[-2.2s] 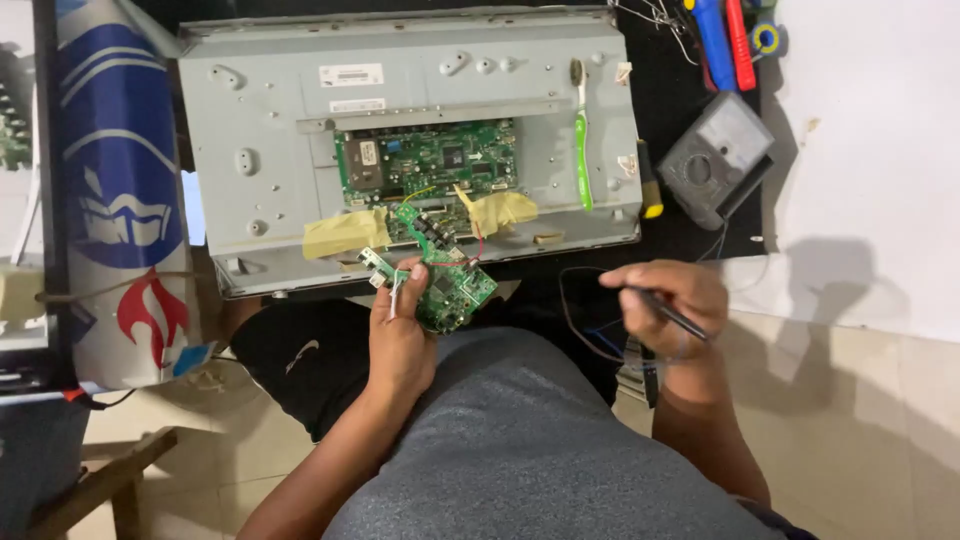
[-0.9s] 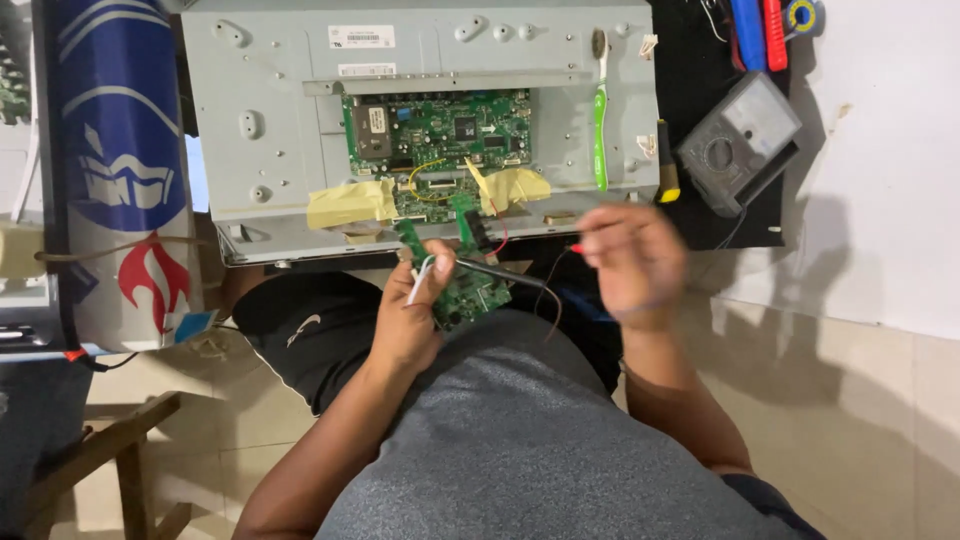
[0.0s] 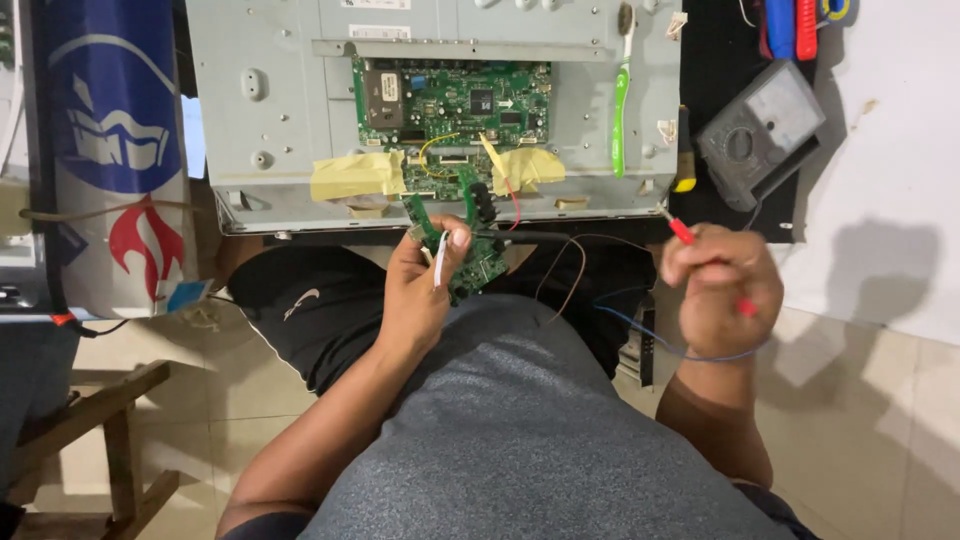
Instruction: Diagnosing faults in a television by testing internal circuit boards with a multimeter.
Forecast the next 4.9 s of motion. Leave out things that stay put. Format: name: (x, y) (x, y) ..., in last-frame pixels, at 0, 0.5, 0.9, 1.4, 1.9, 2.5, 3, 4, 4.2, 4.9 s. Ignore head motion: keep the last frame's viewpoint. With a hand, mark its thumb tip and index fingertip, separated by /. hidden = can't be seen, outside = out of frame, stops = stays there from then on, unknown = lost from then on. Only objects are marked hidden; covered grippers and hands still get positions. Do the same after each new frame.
small green circuit board with white and red wires: (468, 243) (469, 235) (477, 238) (490, 230) (473, 224) (473, 222) (483, 222) (499, 230) (494, 228) (495, 236)
black multimeter probe: (533, 237) (537, 238) (527, 243) (544, 241) (666, 212) (567, 245) (587, 255) (617, 266) (615, 262) (636, 269)
red multimeter probe: (705, 261) (634, 214) (543, 228) (533, 227) (667, 182) (567, 216) (563, 224) (606, 230) (633, 232) (648, 234)
left hand: (470, 227)/(469, 228) (480, 238)/(475, 234) (487, 241)/(483, 237) (510, 237)/(504, 228) (458, 223)/(448, 196) (472, 226)/(462, 208) (484, 216)/(461, 208) (490, 222)/(455, 212) (474, 220)/(450, 214) (464, 224)/(435, 195)
right hand: (720, 270)/(682, 256) (625, 216)/(656, 174) (556, 223)/(541, 210) (533, 234)/(533, 208) (641, 203)/(676, 164) (552, 246)/(560, 203) (555, 258)/(567, 205) (588, 258)/(598, 217) (589, 257)/(593, 237) (612, 249)/(611, 233)

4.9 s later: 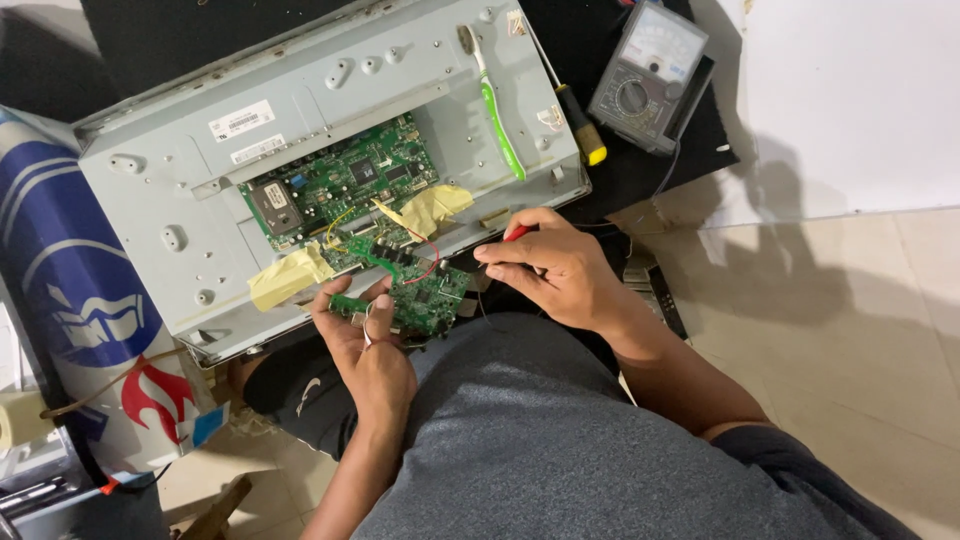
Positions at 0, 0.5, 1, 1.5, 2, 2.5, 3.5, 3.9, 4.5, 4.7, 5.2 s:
black multimeter probe: (521, 268) (539, 244) (547, 235) (546, 235) (544, 235) (543, 236) (549, 240) (494, 259) (437, 287) stops
red multimeter probe: (516, 234) (540, 215) (533, 211) (526, 208) (527, 220) (535, 217) (552, 211) (507, 229) (442, 255) (446, 255) (452, 254)
left hand: (376, 293)/(340, 282) (377, 294)/(340, 294) (371, 293)/(340, 294) (377, 293)/(349, 292) (375, 292)/(349, 291) (374, 293)/(345, 292) (379, 295)/(356, 297) (375, 297)/(346, 296) (389, 298)/(356, 292) (392, 299)/(359, 291) (398, 303)/(363, 291)
right hand: (492, 261)/(481, 250) (508, 244)/(504, 226) (512, 238)/(509, 212) (510, 240)/(508, 193) (509, 237)/(510, 205) (513, 240)/(512, 219) (517, 243)/(517, 224) (466, 268)/(459, 243) (420, 288)/(399, 264) (419, 288)/(400, 265) (420, 289)/(408, 270)

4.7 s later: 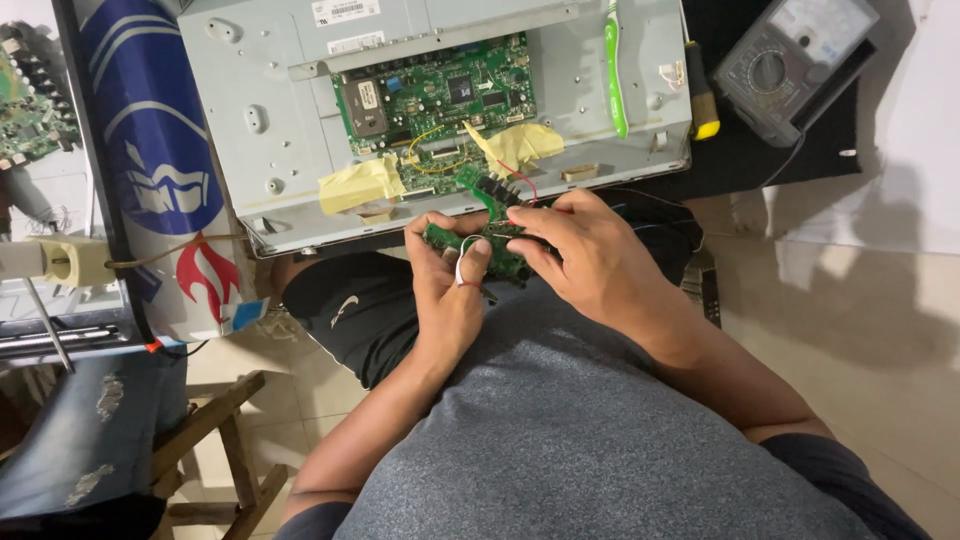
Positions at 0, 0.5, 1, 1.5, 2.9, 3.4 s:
black multimeter probe: (540, 243) (541, 245) (538, 245) (534, 246) (522, 236) (519, 237)
left hand: (482, 243)/(450, 226) (487, 248)/(454, 228) (488, 248)/(456, 226) (485, 241)/(454, 227) (495, 228)/(458, 231) (494, 223)/(459, 233)

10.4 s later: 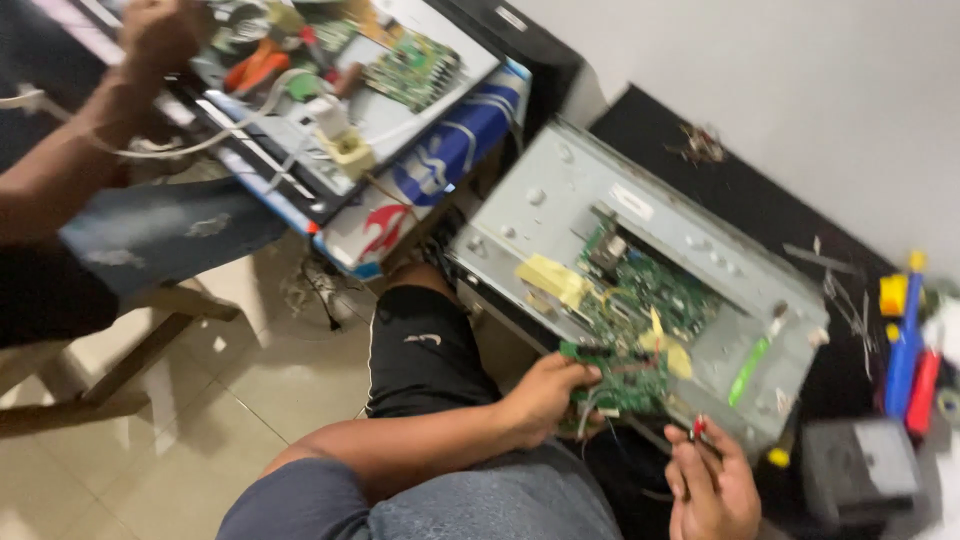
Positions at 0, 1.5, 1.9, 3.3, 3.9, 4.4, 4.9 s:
small green circuit board with white and red wires: (622, 382) (587, 381) (588, 363) (564, 346) (569, 371) (569, 350) (567, 358)
black multimeter probe: (687, 435) hidden (689, 450) (639, 478) (652, 467) (668, 475) (664, 474)
red multimeter probe: (701, 429) hidden (692, 435) (634, 459) hidden hidden (656, 443)
left hand: (588, 376)/(594, 373) (561, 376)/(561, 383) (560, 373)/(572, 367) (542, 359)/(541, 340) (546, 373)/(550, 364) (543, 352)/(545, 356) (544, 357)/(545, 354)

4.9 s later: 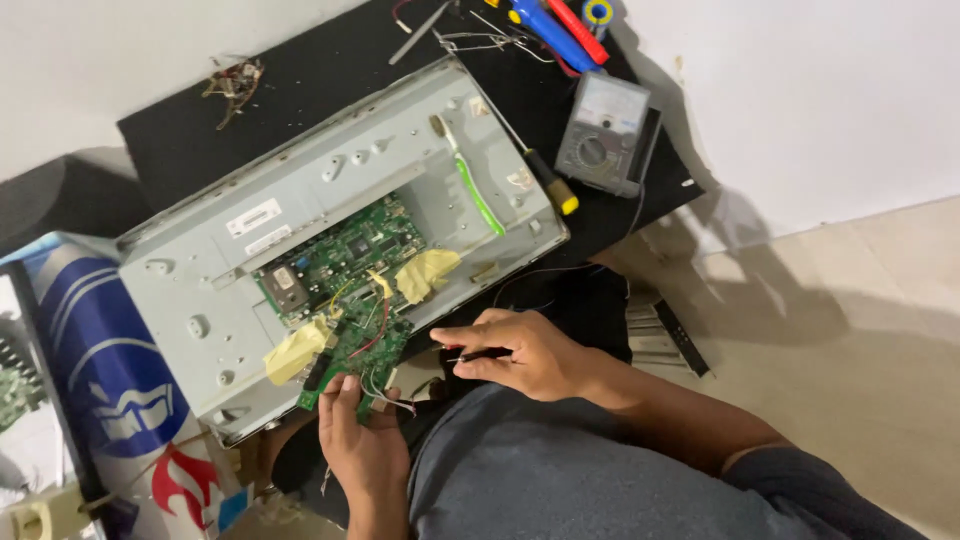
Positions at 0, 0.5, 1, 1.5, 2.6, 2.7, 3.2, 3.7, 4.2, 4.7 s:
small green circuit board with white and red wires: (360, 353) (333, 342) (346, 350) (337, 366) (318, 377) (314, 375) (296, 374) (298, 341) (307, 349) (310, 354)
black multimeter probe: (485, 354) (546, 361) (624, 362) (646, 394) (579, 426) (569, 415) (422, 380) (374, 370) (376, 352) (375, 354)
red multimeter probe: (454, 345) (528, 343) (606, 342) (626, 372) (550, 406) (533, 396) (478, 365) (427, 337) (380, 310) (386, 316)
left hand: (344, 386)/(343, 379) (323, 370)/(309, 366) (347, 388)/(329, 375) (339, 410)/(329, 385) (326, 419)/(313, 389) (324, 420)/(313, 389) (307, 413)/(293, 390) (298, 386)/(290, 364) (325, 383)/(316, 367) (323, 389)/(320, 375)
right hand: (466, 375)/(440, 337) (517, 372)/(513, 350) (596, 366)/(597, 329) (618, 409)/(626, 357) (544, 434)/(536, 403) (535, 430)/(523, 386) (389, 397)/(353, 358) (361, 386)/(320, 352) (366, 368)/(338, 338) (370, 366)/(345, 338)

